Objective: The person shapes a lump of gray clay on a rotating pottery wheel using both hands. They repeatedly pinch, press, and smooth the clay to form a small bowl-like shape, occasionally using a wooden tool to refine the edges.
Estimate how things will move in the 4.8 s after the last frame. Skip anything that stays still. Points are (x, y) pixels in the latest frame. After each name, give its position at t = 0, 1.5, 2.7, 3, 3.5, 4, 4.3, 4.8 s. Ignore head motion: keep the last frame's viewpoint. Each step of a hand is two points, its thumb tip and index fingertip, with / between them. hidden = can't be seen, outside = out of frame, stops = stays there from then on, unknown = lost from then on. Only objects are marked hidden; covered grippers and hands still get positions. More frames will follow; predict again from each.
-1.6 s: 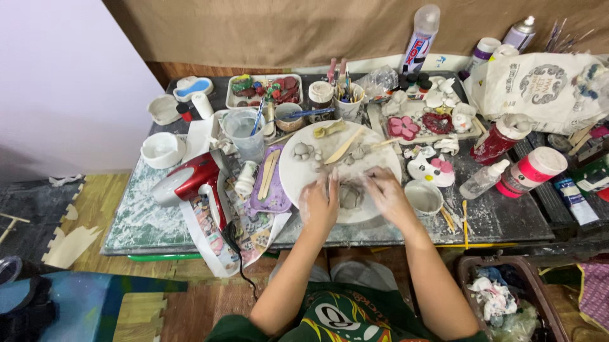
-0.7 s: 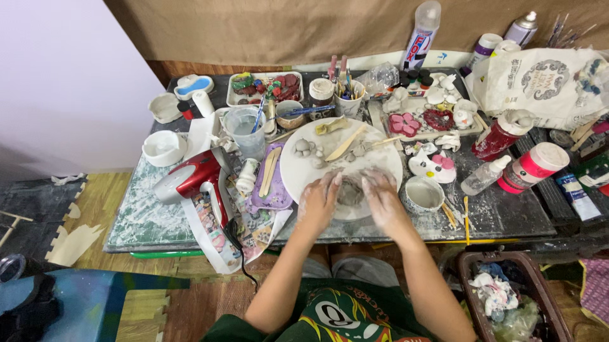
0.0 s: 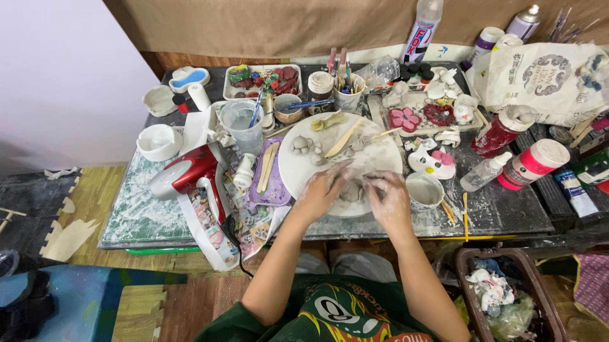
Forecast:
small gray clay bowl: (350, 190) (336, 191) stops
left hand: (346, 178)/(348, 162) (340, 193)/(323, 151) (327, 179)/(318, 149) (326, 178)/(318, 151) (327, 185)/(329, 153) (370, 171)/(385, 162) (366, 172)/(387, 163) (359, 173)/(383, 163)
right hand: (367, 185)/(366, 180) (360, 177)/(353, 160) (365, 182)/(362, 157) (366, 176)/(364, 157) (376, 179)/(379, 166) (417, 199)/(418, 188) (419, 195)/(422, 179) (376, 222)/(378, 196)

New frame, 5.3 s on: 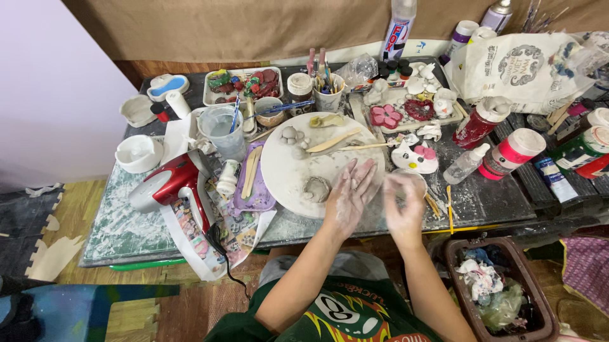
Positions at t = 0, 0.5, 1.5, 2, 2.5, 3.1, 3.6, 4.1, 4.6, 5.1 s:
left hand: (343, 172)/(356, 161) (344, 178)/(355, 159) (354, 194)/(349, 201) (353, 193)/(349, 197) (359, 198)/(354, 200) (350, 190)/(356, 202) (349, 186)/(354, 199) (352, 191)/(362, 197) (356, 192)/(362, 195) (361, 196)/(362, 202)
right hand: (387, 183)/(387, 176) (355, 186)/(355, 185) (361, 192)/(359, 189) (360, 195)/(359, 184) (366, 191)/(360, 190) (361, 196)/(361, 196) (361, 204)/(362, 186) (359, 206)/(362, 188) (362, 206)/(366, 191) (364, 208)/(367, 191)

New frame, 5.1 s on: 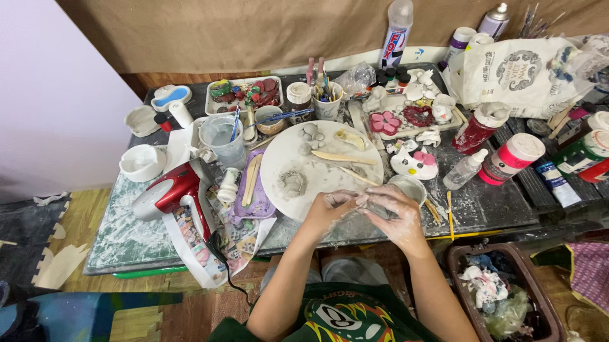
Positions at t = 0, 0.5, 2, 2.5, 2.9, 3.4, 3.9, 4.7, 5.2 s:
small gray clay bowl: (292, 183) (292, 183) (295, 190) (297, 190) (295, 189) (297, 189) (298, 190) (317, 196) (318, 195)
small piece of gray clay: (362, 199) (365, 201) (329, 204) (330, 201) (333, 199) (329, 200) (326, 200) (321, 208) (315, 205)
left hand: (360, 202)/(361, 208) (363, 205)/(368, 204) (292, 190)/(280, 176) (287, 187)/(285, 181) (303, 200)/(283, 171) (304, 204)/(305, 196) (302, 204)/(305, 195) (303, 203)/(308, 185) (311, 207)/(313, 184)
right hand: (363, 213)/(366, 197) (368, 215)/(367, 201) (333, 209)/(334, 199) (335, 208)/(335, 198) (338, 206)/(338, 193) (338, 205)/(335, 197) (337, 203)/(334, 194) (330, 214)/(327, 205) (327, 213)/(326, 205)

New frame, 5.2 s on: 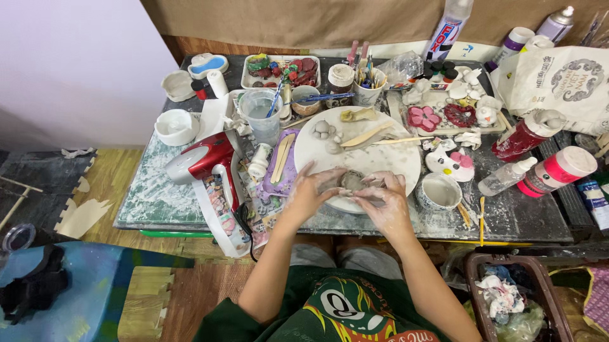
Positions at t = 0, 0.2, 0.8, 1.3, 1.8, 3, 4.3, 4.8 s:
small gray clay bowl: (352, 181) (352, 181) (354, 181) (359, 182) (362, 183) (373, 184) (369, 182) (366, 184)
left hand: (341, 194)/(346, 171) (342, 195)/(347, 171) (342, 185)/(348, 170) (351, 189)/(354, 172) (359, 187)/(355, 172) (354, 185)/(358, 171) (351, 202)/(357, 158) (352, 190)/(355, 158)
right hand: (356, 202)/(357, 193) (357, 202)/(357, 192) (356, 202)/(357, 193) (363, 201)/(367, 193) (366, 202)/(370, 188) (365, 195)/(369, 186) (372, 197)/(380, 171) (371, 203)/(381, 163)

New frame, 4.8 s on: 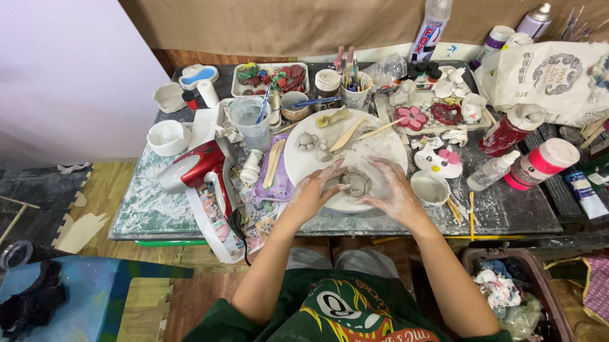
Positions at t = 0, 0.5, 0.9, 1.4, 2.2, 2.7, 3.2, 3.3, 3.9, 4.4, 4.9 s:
left hand: (342, 189)/(343, 158) (344, 184)/(344, 160) (346, 193)/(343, 162) (360, 195)/(346, 153) (343, 173)/(340, 158) (340, 177)/(342, 159) (340, 179)/(342, 159) (339, 179)/(340, 156) (332, 179)/(336, 153) (327, 173)/(329, 154) (348, 183)/(344, 159)
right hand: (361, 202)/(369, 162) (361, 201)/(373, 168) (363, 209)/(385, 176) (362, 219)/(390, 182) (358, 195)/(363, 165) (355, 199)/(370, 160) (368, 193)/(375, 165) (368, 192)/(372, 166) (362, 199)/(370, 172) (364, 174)/(362, 158) (352, 203)/(371, 168)

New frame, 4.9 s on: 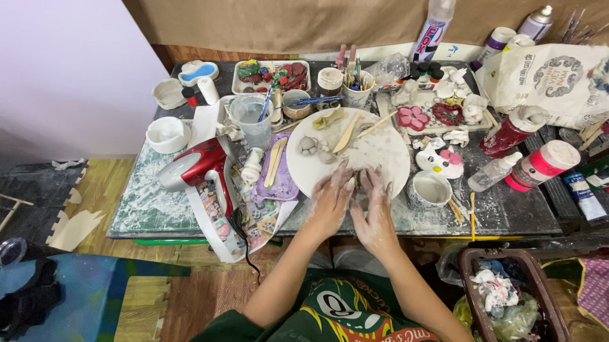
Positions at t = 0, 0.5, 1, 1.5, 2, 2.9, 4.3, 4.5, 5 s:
left hand: (350, 184)/(345, 159) (367, 206)/(352, 176) (343, 191)/(340, 168) (360, 203)/(351, 172) (358, 203)/(345, 170) (332, 185)/(334, 178) (356, 196)/(351, 161) stops
right hand: (353, 204)/(372, 169) (363, 204)/(379, 168) (363, 199)/(380, 164) (363, 192)/(380, 157) (368, 198)/(380, 165) (433, 195)/(437, 188) (352, 219)/(364, 212) (359, 215)/(369, 207) (371, 207)/(382, 194)

